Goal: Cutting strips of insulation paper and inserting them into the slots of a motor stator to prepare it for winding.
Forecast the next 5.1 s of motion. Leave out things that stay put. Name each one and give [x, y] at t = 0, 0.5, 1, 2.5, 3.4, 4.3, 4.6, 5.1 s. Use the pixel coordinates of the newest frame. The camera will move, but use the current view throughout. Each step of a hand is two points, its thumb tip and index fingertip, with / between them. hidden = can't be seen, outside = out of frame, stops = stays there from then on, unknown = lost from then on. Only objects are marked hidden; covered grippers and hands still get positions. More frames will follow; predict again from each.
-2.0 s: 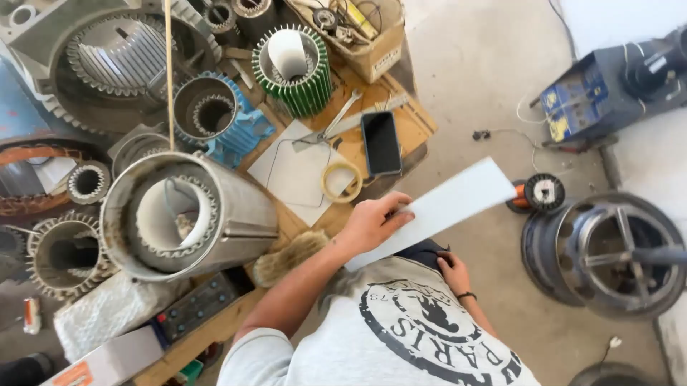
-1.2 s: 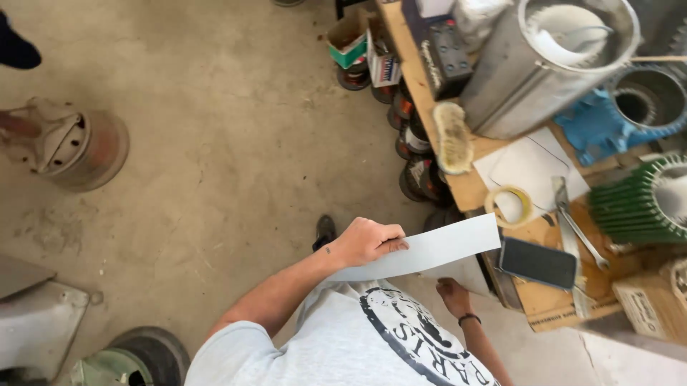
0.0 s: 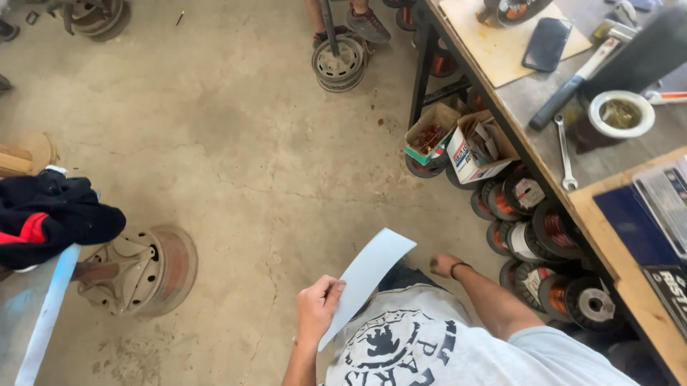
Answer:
white insulation paper strip: [363, 277] [329, 154] [402, 97] [499, 31] [477, 57] [482, 60] [493, 50] [482, 59]
left hand: [341, 284]/[338, 294] [315, 153]/[318, 155] [383, 86]/[392, 84] outside [464, 37]/[466, 35] [422, 31]/[424, 29] stops
right hand: [431, 271]/[433, 271] [367, 187]/[368, 187] [387, 117]/[397, 111] [502, 20]/[512, 15] [514, 9]/[519, 8] [511, 30]/[500, 36] [514, 15]/[516, 22] [504, 52]/[493, 59]

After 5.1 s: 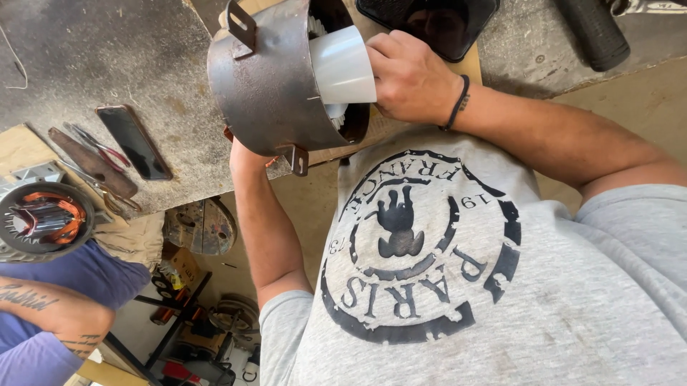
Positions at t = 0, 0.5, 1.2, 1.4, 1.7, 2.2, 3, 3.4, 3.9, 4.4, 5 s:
white insulation paper strip: [342, 69] [341, 82] [346, 45] [338, 61] [325, 80] [319, 70] [326, 70] [324, 76] [310, 89] [304, 93] [294, 102]
left hand: [281, 141]/[283, 142] [279, 142]/[280, 141] [275, 147]/[278, 145] [278, 147]/[280, 145] [280, 148]/[282, 145] [276, 154]/[278, 150] [274, 126]/[276, 119] [278, 139]/[280, 132] [277, 166]/[267, 142] [261, 153]/[264, 129] [261, 165]/[266, 150]
right hand: [369, 68]/[375, 83] [368, 70]/[374, 81] [363, 65]/[361, 21] [364, 77]/[355, 62] [360, 88]/[360, 88] [343, 88]/[330, 93] [356, 102]/[334, 82] [351, 105]/[338, 104] [333, 104]/[319, 109] [319, 127]/[311, 115] [312, 129]/[310, 119]

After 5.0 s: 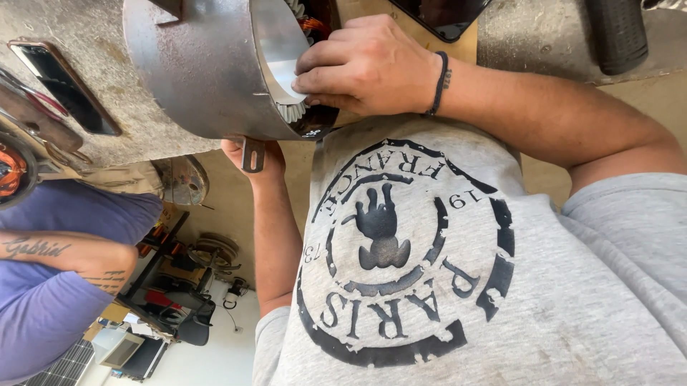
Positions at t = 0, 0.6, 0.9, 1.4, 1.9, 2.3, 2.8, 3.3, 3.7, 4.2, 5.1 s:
white insulation paper strip: [279, 51] [280, 51] [283, 48] [296, 46] [298, 47] [422, 53] [302, 189] [288, 181] [297, 163] [212, 145] [232, 99]
left hand: [238, 124]/[244, 105] [239, 115]/[240, 93] [243, 119]/[248, 110] [245, 129]/[261, 122] [247, 119]/[260, 138] [252, 150]/[219, 118] [271, 289]/[259, 276] [288, 224]/[299, 217] [307, 198]/[314, 207] [303, 203]/[270, 211] [251, 158]/[250, 153]
right hand: [302, 98]/[300, 84] [304, 111]/[295, 90] [302, 108]/[297, 86] [304, 95]/[309, 89] [309, 91]/[313, 91] [443, 105]/[444, 93] [336, 230]/[349, 222] [334, 203]/[334, 192] [342, 181]/[336, 178] [314, 196]/[310, 145] [274, 144]/[286, 145]

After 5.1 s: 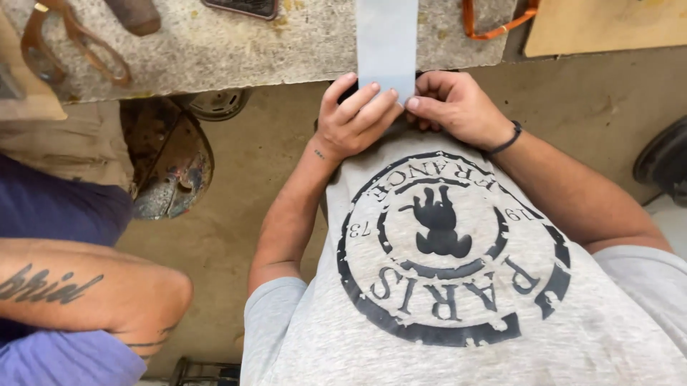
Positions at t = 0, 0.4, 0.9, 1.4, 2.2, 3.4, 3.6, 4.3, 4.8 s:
white insulation paper strip: [386, 43] [387, 52] [383, 75] [388, 79] [405, 21] [402, 22] [395, 25] [410, 78] [434, 45]
scissors with bronze handles: [59, 30] [59, 30] [59, 30] [59, 30] [59, 30] [333, 134] [434, 179] [506, 190] [513, 173]
left hand: [397, 108]/[398, 103] [401, 116]/[394, 108] [399, 113]/[401, 112] [405, 119]/[405, 117] [422, 123]/[414, 119] [416, 106]/[407, 103] [409, 104]/[405, 104] [428, 106]/[424, 98] [450, 101]/[445, 95]
right hand: [406, 103]/[414, 107] [405, 100]/[409, 108] [407, 113]/[409, 117] [408, 115]/[412, 117] [238, 125]/[250, 115] [378, 154]/[363, 129] [474, 185]/[455, 169] [500, 179]/[515, 200] [523, 206]/[506, 186]

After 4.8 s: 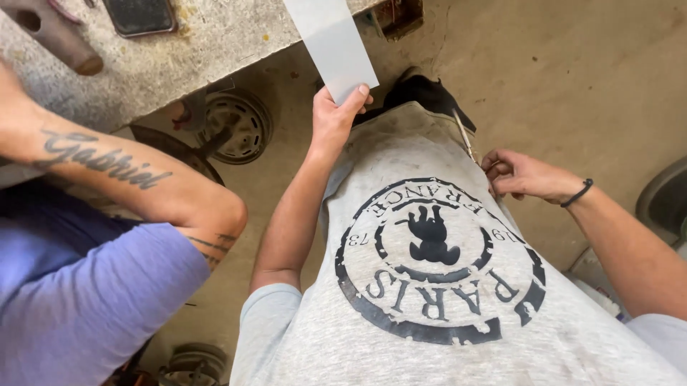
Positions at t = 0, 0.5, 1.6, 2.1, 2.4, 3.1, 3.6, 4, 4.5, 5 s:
white insulation paper strip: [335, 43] [335, 39] [366, 34] [378, 39] [379, 39] [384, 40] [382, 41] [384, 48] [390, 55] [392, 66]
scissors with bronze handles: [472, 153] [485, 164] [410, 83] [415, 78] [416, 79] [419, 81] stops
left hand: [365, 88]/[366, 86] [368, 82]/[366, 87] [398, 64]/[393, 73] [403, 60]/[400, 71] [404, 60]/[403, 68] [408, 58]/[406, 68] [408, 57]/[408, 64] [408, 58]/[403, 74] [416, 70]/[417, 77] [420, 91]/[423, 90]
right hand: [499, 190]/[481, 173] [491, 184]/[491, 189] [420, 125]/[425, 115] [423, 121]/[425, 113] [422, 124]/[425, 113] [422, 123]/[429, 114] [426, 122]/[434, 112] stops

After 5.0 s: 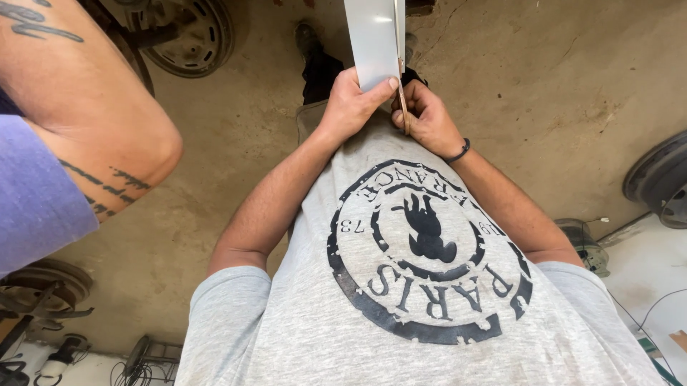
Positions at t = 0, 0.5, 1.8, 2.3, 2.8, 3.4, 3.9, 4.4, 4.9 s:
white insulation paper strip: [374, 41] [378, 46] [380, 52] [396, 61] [389, 64] [393, 69] [392, 64] [403, 67] [409, 69]
scissors with bronze handles: [401, 69] [406, 67] [407, 71] [418, 68] [411, 68] [415, 99] [416, 56] [421, 52] [425, 90]
left hand: [396, 81]/[399, 79] [403, 96]/[396, 105] outside/[334, 19] [399, 16]/[399, 15] [392, 12]/[388, 17] [395, 13]/[393, 16] outside outside/[359, 22] [413, 3]/[402, 26]
right hand: [393, 113]/[405, 109] [396, 109]/[400, 104] [405, 119]/[409, 110] [413, 110]/[416, 99] [406, 106]/[414, 100] [404, 95]/[411, 99] [398, 100]/[416, 104] [401, 100]/[418, 103] [413, 91]/[422, 97]

